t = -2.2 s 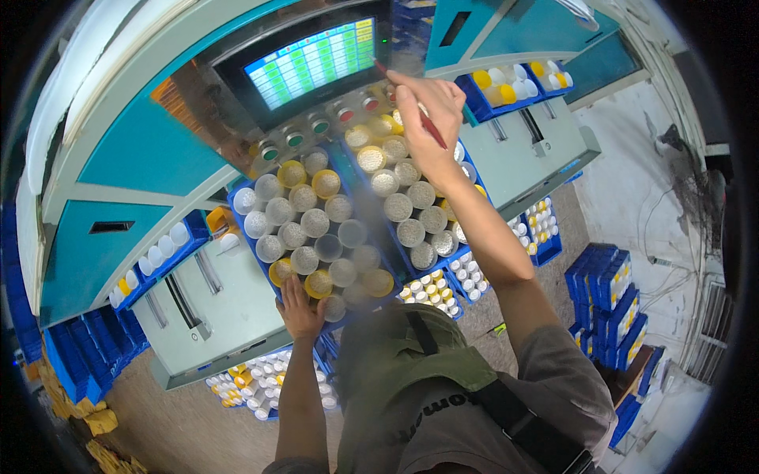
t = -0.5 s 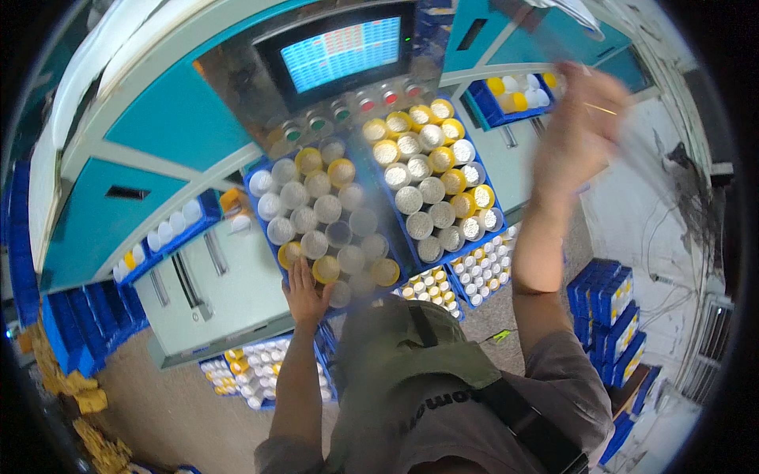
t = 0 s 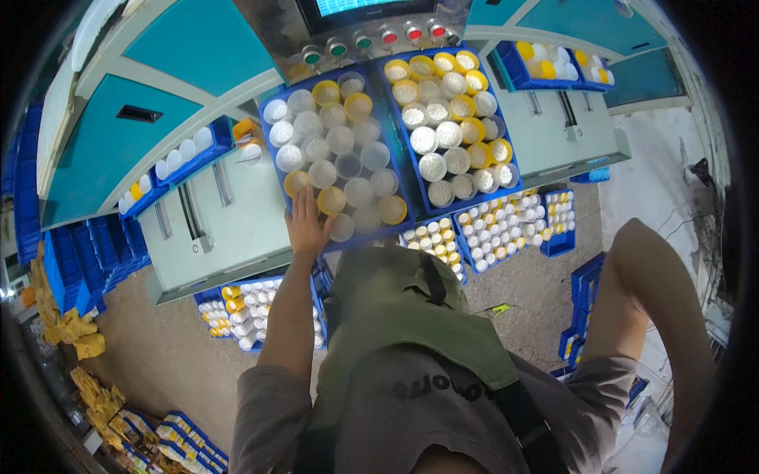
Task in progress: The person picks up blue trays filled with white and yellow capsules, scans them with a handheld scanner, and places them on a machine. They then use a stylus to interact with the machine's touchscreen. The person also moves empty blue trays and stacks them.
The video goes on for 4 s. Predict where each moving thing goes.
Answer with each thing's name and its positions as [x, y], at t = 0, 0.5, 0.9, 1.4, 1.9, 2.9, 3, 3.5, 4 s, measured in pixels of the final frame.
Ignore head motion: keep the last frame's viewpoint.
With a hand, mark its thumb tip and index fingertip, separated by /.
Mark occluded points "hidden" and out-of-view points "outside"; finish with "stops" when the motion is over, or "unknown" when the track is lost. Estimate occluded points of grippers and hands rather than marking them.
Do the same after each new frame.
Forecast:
bunch of filled white and yellow cups: [463, 169] [463, 169] [463, 169] [463, 169] [463, 169] [456, 152] [460, 146] [509, 267] [453, 297]
left hand: [333, 216]/[307, 187] [334, 215]/[307, 186] [335, 218]/[306, 194] [335, 222]/[307, 200] [363, 208]/[339, 178] [452, 162]/[444, 137] [453, 160]/[446, 137] [486, 284]/[496, 261] [444, 312]/[445, 295]

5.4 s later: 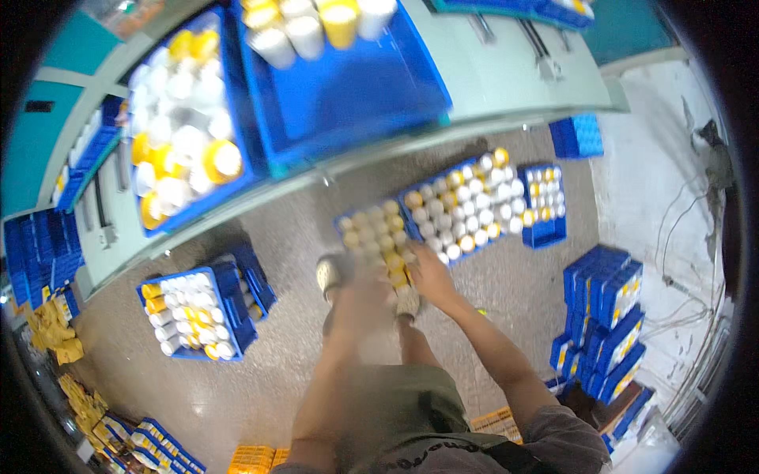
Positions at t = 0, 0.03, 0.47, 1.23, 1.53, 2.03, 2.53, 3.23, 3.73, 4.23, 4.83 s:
bunch of filled yellow and white cups: [314, 21] [314, 21] [318, 11] [393, 78] [449, 284] [369, 230] stops
blue tray of filled cups: [187, 118] [187, 118] [187, 118] [187, 118] [187, 118] hidden hidden [193, 120] [214, 231] [306, 337] [323, 314]
left hand: [379, 285]/[378, 266] [365, 269]/[364, 249] [305, 18]/outside [352, 138]/[359, 54] [429, 305]/[426, 271] [358, 248]/[355, 229] [376, 250]/[366, 225] [206, 186]/[214, 179] [234, 308]/[255, 297] [335, 395]/[334, 385] [340, 352]/[342, 347]
right hand: [407, 264]/[402, 240] [405, 249]/[400, 226] [355, 10]/outside [482, 123]/[460, 32] [476, 309]/[477, 267] [381, 243]/[380, 222] [384, 236]/[388, 224] [420, 289]/[422, 278] [314, 214]/[325, 193] [363, 300]/[368, 293] [346, 295]/[354, 286]

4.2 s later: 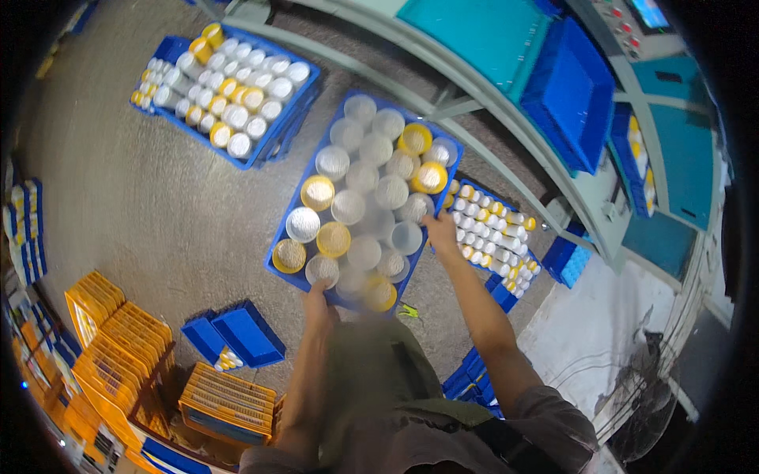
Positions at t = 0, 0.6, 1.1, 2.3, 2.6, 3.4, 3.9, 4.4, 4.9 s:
blue tray of filled cups: [363, 201] [312, 206] [301, 192] stops
blue plastic tray: [569, 95] [571, 92] [572, 90] outside outside outside outside outside hidden
left hand: [326, 278]/[326, 268] [291, 250]/[293, 248] [290, 337]/[289, 336] [360, 424]/[361, 417] [290, 473]/[284, 462] outside [334, 452]/[335, 442] [318, 438]/[320, 429] [282, 401]/[285, 394]
right hand: [424, 217]/[425, 216] [344, 209]/[352, 208] [537, 140]/[556, 124] [235, 464]/[227, 468] outside outside [171, 446]/[169, 437] [241, 441]/[240, 433] [380, 357]/[380, 354]

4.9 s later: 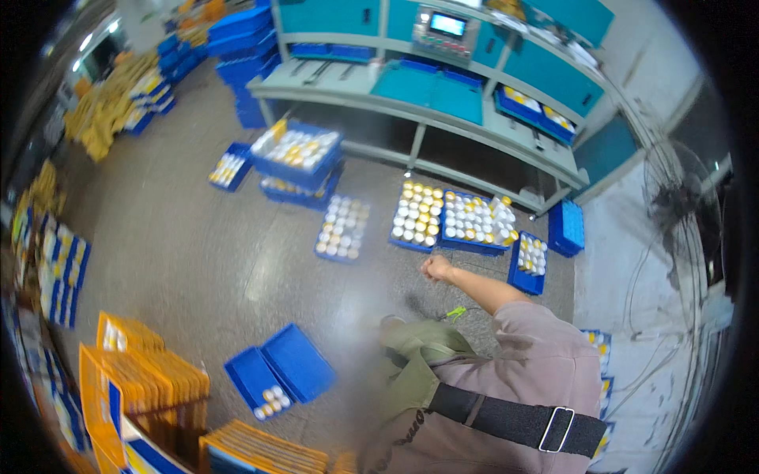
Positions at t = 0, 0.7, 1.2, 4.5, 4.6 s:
left hand: [335, 403]/[339, 401] [349, 288]/[349, 292] [348, 242]/[345, 245] [361, 54]/[363, 48] [358, 66]/[358, 60]
right hand: [421, 270]/[421, 271] [466, 191]/[465, 193] [471, 196]/[470, 201] outside [441, 2]/[436, 4]

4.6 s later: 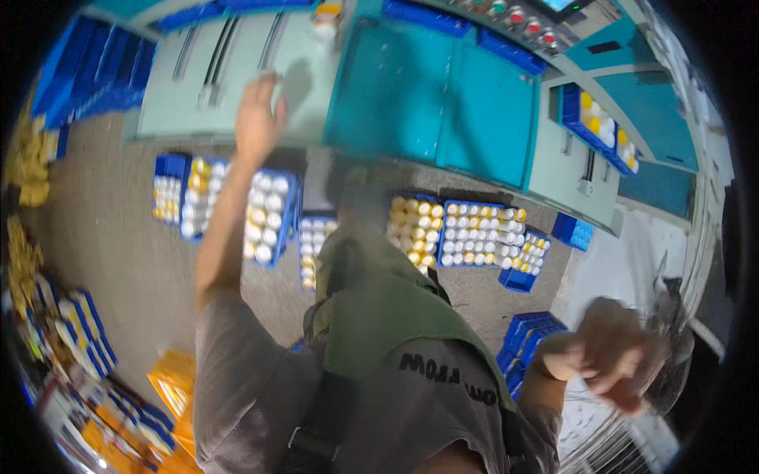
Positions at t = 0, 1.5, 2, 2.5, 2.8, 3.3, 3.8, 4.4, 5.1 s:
green air blow gun: [447, 310] [447, 310] [447, 310] [447, 310] [447, 310] [447, 310] [447, 310] [447, 310] [460, 346]
left hand: [281, 101]/[277, 82] [339, 434]/[339, 429] [405, 428]/[406, 424] [388, 455]/[389, 453] [394, 456]/[397, 451] [439, 412]/[436, 409] [439, 398]/[436, 391] [412, 399]/[406, 387] [419, 371]/[415, 356]
right hand: [597, 442]/[588, 425] [291, 454]/[291, 447] [311, 465]/[311, 462] outside outside [401, 456]/[403, 456] [435, 423]/[434, 421] [437, 374]/[439, 370] [447, 348]/[454, 345]

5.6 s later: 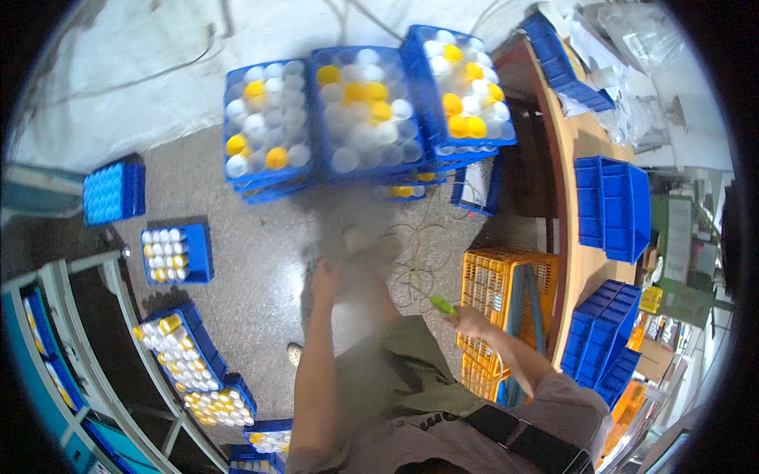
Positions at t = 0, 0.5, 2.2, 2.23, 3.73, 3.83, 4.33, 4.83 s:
green air blow gun: [444, 307] [504, 295] [432, 349] [437, 348] [437, 437] [444, 430] [435, 407] [412, 363]
blue tray of empty cups: [463, 89] [459, 89] [365, 396] [367, 396] [360, 408] [358, 408] [360, 424] [355, 431]
left hand: [339, 266]/[325, 261] [456, 133]/[452, 144] [348, 436]/[339, 430] [350, 436]/[342, 431] [347, 426]/[349, 428] [344, 427]/[347, 428] [353, 444]/[348, 439] [361, 454]/[351, 447]
right hand: [441, 318]/[453, 318] [493, 308]/[493, 311] [434, 348]/[436, 320] [438, 348]/[438, 321] [445, 423]/[437, 404] [448, 419]/[440, 400] [441, 398]/[435, 375] [418, 360]/[419, 334]

